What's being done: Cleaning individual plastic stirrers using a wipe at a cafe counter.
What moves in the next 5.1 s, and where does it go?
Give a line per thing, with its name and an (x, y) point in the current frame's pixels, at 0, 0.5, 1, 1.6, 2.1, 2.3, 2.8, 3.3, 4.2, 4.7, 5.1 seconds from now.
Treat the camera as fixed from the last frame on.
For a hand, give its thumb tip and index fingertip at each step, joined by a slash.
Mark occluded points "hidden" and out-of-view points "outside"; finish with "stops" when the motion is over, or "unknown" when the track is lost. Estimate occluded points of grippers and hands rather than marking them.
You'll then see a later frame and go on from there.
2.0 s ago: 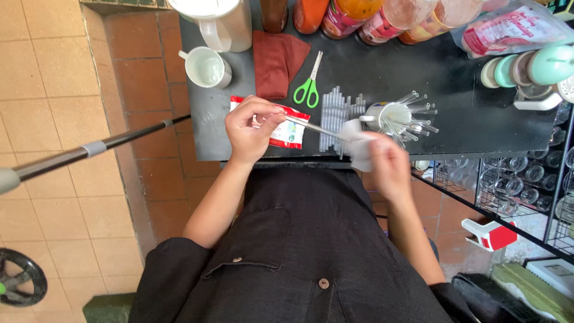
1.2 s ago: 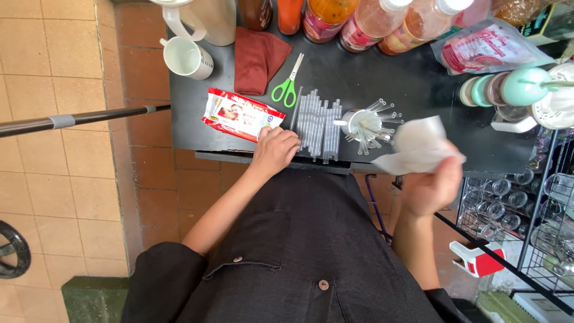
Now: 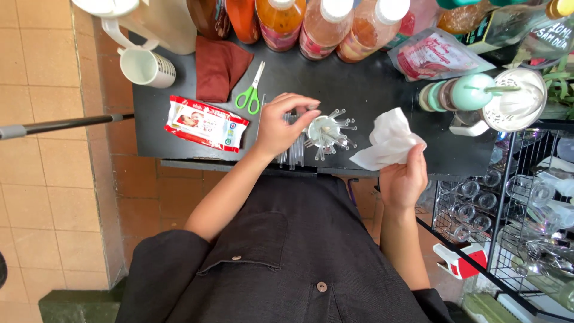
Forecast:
white wet wipe: (387, 142) (248, 155) (196, 160) (170, 153) (181, 168) (201, 160) (222, 170) (245, 160) (214, 167) (211, 159) (220, 166)
clear plastic stirrer: hidden (254, 129) (179, 127) (153, 125) (164, 129) (187, 133) (203, 126) (244, 138) (188, 129) (205, 135) (186, 134)
left hand: (317, 114)/(315, 103) (244, 134)/(246, 123) (159, 115)/(164, 105) (130, 112)/(130, 102) (144, 116)/(144, 102) (169, 125)/(168, 114) (180, 104)/(180, 93) (238, 138)/(237, 127) (157, 109)/(155, 97) (193, 134)/(194, 125) (174, 119)/(170, 119)
right hand: (426, 144)/(405, 125) (261, 144)/(256, 125) (196, 147)/(190, 148) (170, 148)/(168, 139) (183, 159)/(180, 157) (201, 156)/(199, 150) (226, 153)/(223, 156) (247, 149)/(242, 140) (215, 152)/(212, 157) (209, 148)/(206, 144) (220, 154)/(219, 157)

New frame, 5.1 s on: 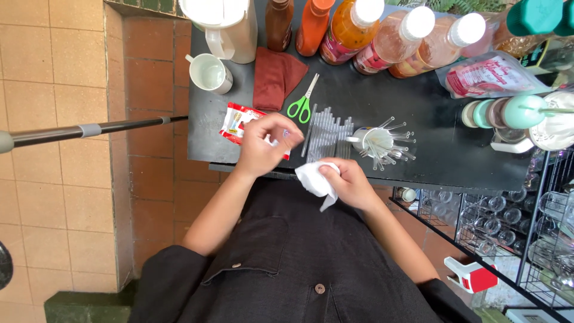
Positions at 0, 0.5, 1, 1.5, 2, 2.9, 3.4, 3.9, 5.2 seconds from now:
white wet wipe: (317, 180) (311, 175) (313, 175) (313, 180) (305, 172) (280, 160) (275, 160) (292, 166) (350, 132)
clear plastic stirrer: (297, 149) (316, 154) (305, 148) (298, 144) (311, 153) (285, 141) (267, 136) (304, 147) (375, 123)
left hand: (301, 136)/(295, 135) (310, 152)/(311, 146) (296, 133)/(297, 126) (283, 125)/(284, 120) (305, 151)/(305, 145) (280, 140)/(278, 135) (252, 119)/(251, 115) (298, 145)/(300, 137) (332, 153)/(335, 145)
right hand: (320, 169)/(313, 171) (314, 170)/(306, 165) (316, 167)/(308, 164) (316, 170)/(304, 172) (303, 166)/(298, 167) (280, 153)/(275, 148) (281, 159)/(274, 152) (293, 158)/(290, 155) (354, 137)/(351, 131)

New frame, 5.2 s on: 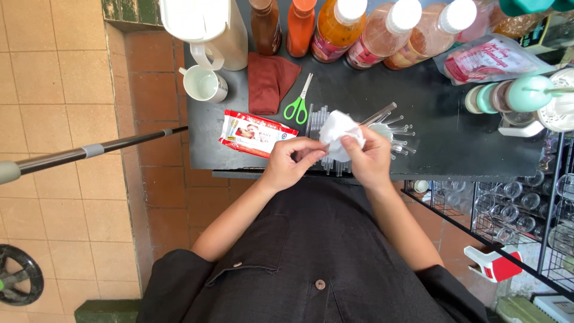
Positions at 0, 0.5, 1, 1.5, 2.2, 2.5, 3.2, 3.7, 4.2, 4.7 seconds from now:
white wet wipe: (339, 135) (354, 127) (370, 124) (371, 127) (363, 134) (367, 138) (367, 137) (353, 121) (332, 122) (310, 120)
red and white wipes packet: (257, 134) (257, 134) (257, 134) (252, 129) (235, 131) stops
green-handled scissors: (300, 102) (300, 102) (300, 102) (300, 102) (301, 94) (294, 100) (263, 90) stops
clear plastic stirrer: (363, 124) (364, 129) (344, 141) (342, 144) (339, 153) (343, 156) (337, 159) (323, 137) (305, 137) (309, 126)
left hand: (323, 156)/(324, 149) (321, 151)/(323, 142) (319, 158)/(321, 149) (278, 148)/(288, 130) (299, 131)/(308, 111) (299, 124)/(298, 106) (280, 112)/(277, 100) (290, 140)/(303, 145) (282, 144)/(290, 141) (277, 145)/(284, 151)
right hand: (343, 139)/(340, 133) (371, 131)/(365, 126) (383, 123)/(373, 116) (384, 125)/(376, 117) (373, 132)/(367, 123) (378, 136)/(372, 126) (376, 131)/(369, 122) (368, 119)/(363, 107) (342, 121)/(341, 110) (323, 122)/(322, 118)

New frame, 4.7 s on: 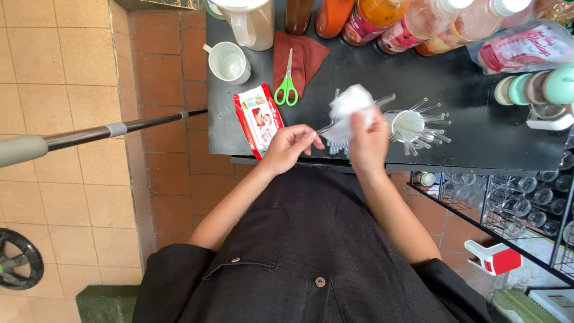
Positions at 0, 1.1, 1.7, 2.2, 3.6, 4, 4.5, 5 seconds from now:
white wet wipe: (350, 110) (390, 107) (337, 154) (394, 168) (497, 145) (496, 145) (503, 138) (375, 155)
clear plastic stirrer: (350, 117) (357, 135) (336, 105) (333, 97) (379, 111) (379, 111) hidden hidden
clear plastic stirrer: hidden hidden hidden hidden hidden (437, 147) (417, 129) (372, 134)
left hand: (313, 135)/(319, 142) (332, 149)/(333, 157) (341, 113)/(346, 112) (336, 105)/(329, 101) (429, 147)/(435, 142) (429, 153)/(436, 146) (431, 135)/(432, 126) (367, 131)/(364, 123)
right hand: (364, 114)/(362, 109) (395, 107)/(389, 97) (342, 155)/(335, 146) (424, 161)/(399, 154) (514, 146)/(526, 125) (517, 146)/(515, 129) (519, 142)/(517, 131) (402, 144)/(384, 141)

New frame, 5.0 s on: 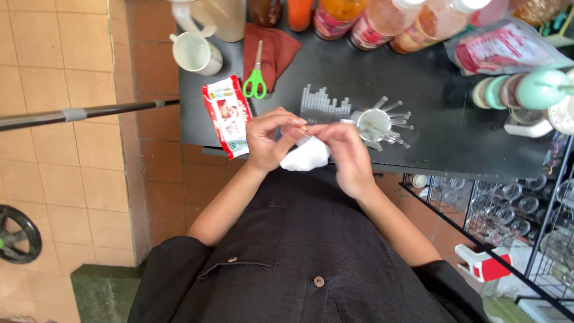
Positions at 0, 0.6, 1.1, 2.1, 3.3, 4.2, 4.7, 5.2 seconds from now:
white wet wipe: (306, 155) (246, 159) (245, 164) (280, 166) (278, 164) (286, 164) (279, 167) (288, 150)
clear plastic stirrer: (305, 134) (222, 138) (224, 134) (254, 132) (264, 142) (262, 134) (260, 135) (283, 140)
left hand: (303, 130)/(301, 123) (224, 131)/(223, 126) (223, 124)/(228, 115) (248, 113)/(251, 97) (262, 120)/(265, 109) (251, 113)/(253, 102) (253, 114)/(253, 103) (284, 130)/(288, 118)
right hand: (332, 145)/(315, 142) (247, 148)/(246, 145) (250, 149)/(247, 147) (278, 154)/(277, 155) (279, 161)/(271, 151) (286, 149)/(277, 147) (284, 156)/(274, 146) (288, 145)/(283, 135)

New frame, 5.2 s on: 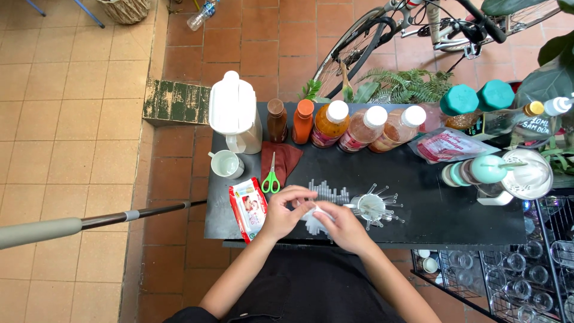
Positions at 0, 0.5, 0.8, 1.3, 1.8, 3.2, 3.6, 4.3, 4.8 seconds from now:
white wet wipe: (315, 220) (326, 190) (341, 185) (308, 199) (292, 207) (433, 225) (436, 220) (312, 238) (279, 247)
clear plastic stirrer: (316, 206) (338, 196) (323, 207) (335, 194) (319, 198) hidden (296, 202) stops
clear plastic stirrer: hidden hidden hidden hidden hidden hidden (388, 189) (299, 206) (265, 219)
left hand: (312, 202)/(314, 193) (313, 211)/(320, 216) (312, 213)/(316, 206) (305, 213)/(309, 206) (288, 219)/(292, 217) (354, 189)/(352, 180) (387, 183)/(386, 180) (284, 191)/(285, 187) (251, 208)/(251, 204)
right hand: (315, 214)/(308, 208) (343, 191)/(337, 185) (353, 183)/(345, 182) (319, 200)/(314, 195) (297, 208)/(292, 204) (464, 230)/(441, 214) (468, 224)/(444, 210) (318, 229)/(312, 228) (284, 241)/(279, 240)

